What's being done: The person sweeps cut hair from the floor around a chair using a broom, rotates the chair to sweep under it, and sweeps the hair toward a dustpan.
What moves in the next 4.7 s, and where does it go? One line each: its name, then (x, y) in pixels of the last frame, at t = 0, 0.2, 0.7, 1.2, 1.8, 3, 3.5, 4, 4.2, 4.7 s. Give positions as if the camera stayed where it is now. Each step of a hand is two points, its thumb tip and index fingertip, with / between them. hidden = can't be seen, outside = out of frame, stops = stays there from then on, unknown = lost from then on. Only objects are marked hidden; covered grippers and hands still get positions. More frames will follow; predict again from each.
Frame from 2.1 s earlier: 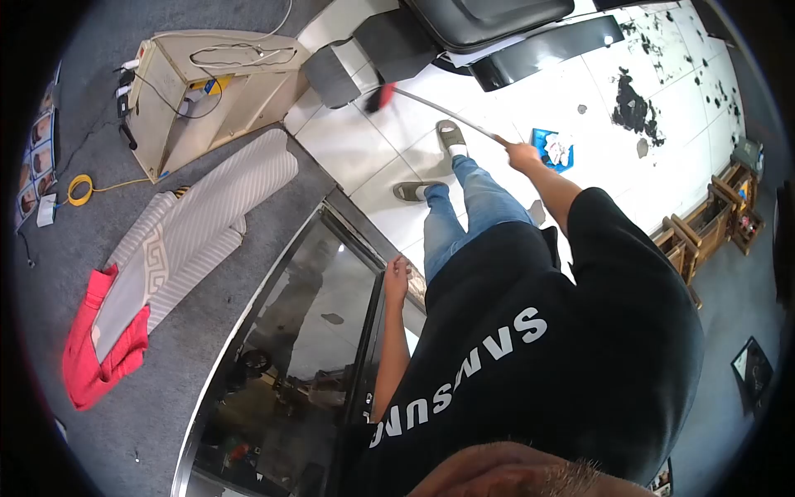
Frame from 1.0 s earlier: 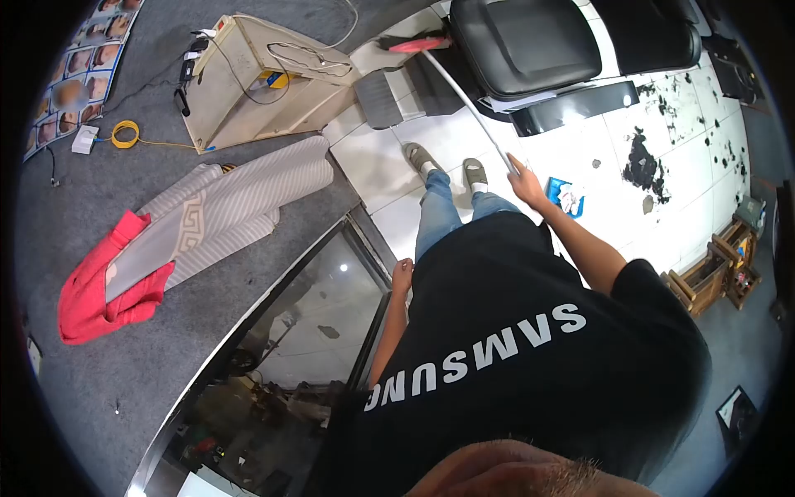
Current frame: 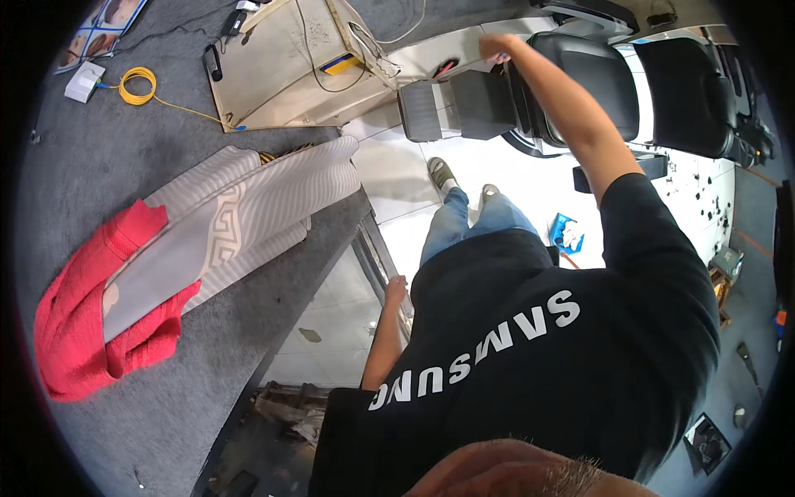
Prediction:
red broom with long pale handle: (470, 60) (477, 63) (511, 195) (456, 176) (566, 231) (582, 263) (531, 263) (603, 228) (589, 234) (552, 240)
black barber chair: (596, 92) (596, 92) (596, 92) (596, 92) (596, 92) (596, 92) (610, 99) stops
left hand: (403, 274)/(405, 278) (392, 247)/(394, 248) (420, 228)/(419, 231) (410, 280)/(410, 283) (441, 300)/(435, 299) (501, 218)/(494, 210) (612, 203)/(625, 169) (608, 200)/(625, 171) (607, 198)/(624, 169) (603, 202)/(622, 165)
right hand: (492, 60)/(494, 65) (522, 74)/(530, 76) (613, 272)/(610, 253) (502, 203)/(492, 192) (594, 283)/(591, 265) (552, 327)/(561, 315) (493, 312)/(500, 306) (575, 251)/(572, 252) (554, 267)/(548, 270) (519, 284)/(525, 279)

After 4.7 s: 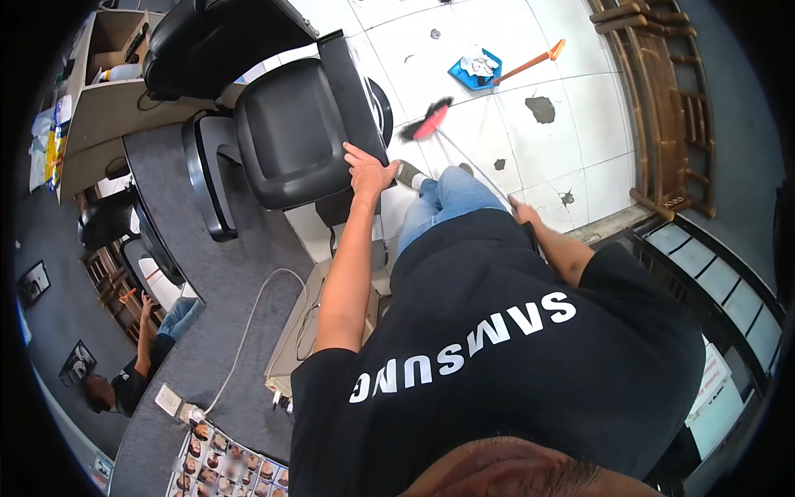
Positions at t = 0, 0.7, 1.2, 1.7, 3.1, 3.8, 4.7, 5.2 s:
red broom with long pale handle: (467, 160) (444, 80) (439, 70) (451, 65) (501, 117) (562, 76) (616, 129) (601, 52)
black barber chair: (286, 122) (289, 115) (280, 102) (276, 98) (286, 91) (294, 79) (327, 87) (327, 87)
blue dustpan with orange handle: (479, 72) (479, 72) (479, 72) (479, 72) (479, 72) (479, 72) (578, 41) (572, 44)
left hand: (396, 163)/(344, 147) (388, 142)/(344, 131) (354, 46)/(320, 52) (349, 42)/(318, 50) (355, 38)/(323, 49) (357, 40)/(325, 49) (583, 50)/(557, 44) (560, 44)/(547, 45)
right hand: (512, 211)/(509, 196) (501, 134)/(504, 133) (495, 119)/(488, 106) (518, 121)/(513, 109) (566, 210)/(563, 205) (561, 81)/(564, 84) (606, 125)/(608, 127) (607, 72)/(610, 79)

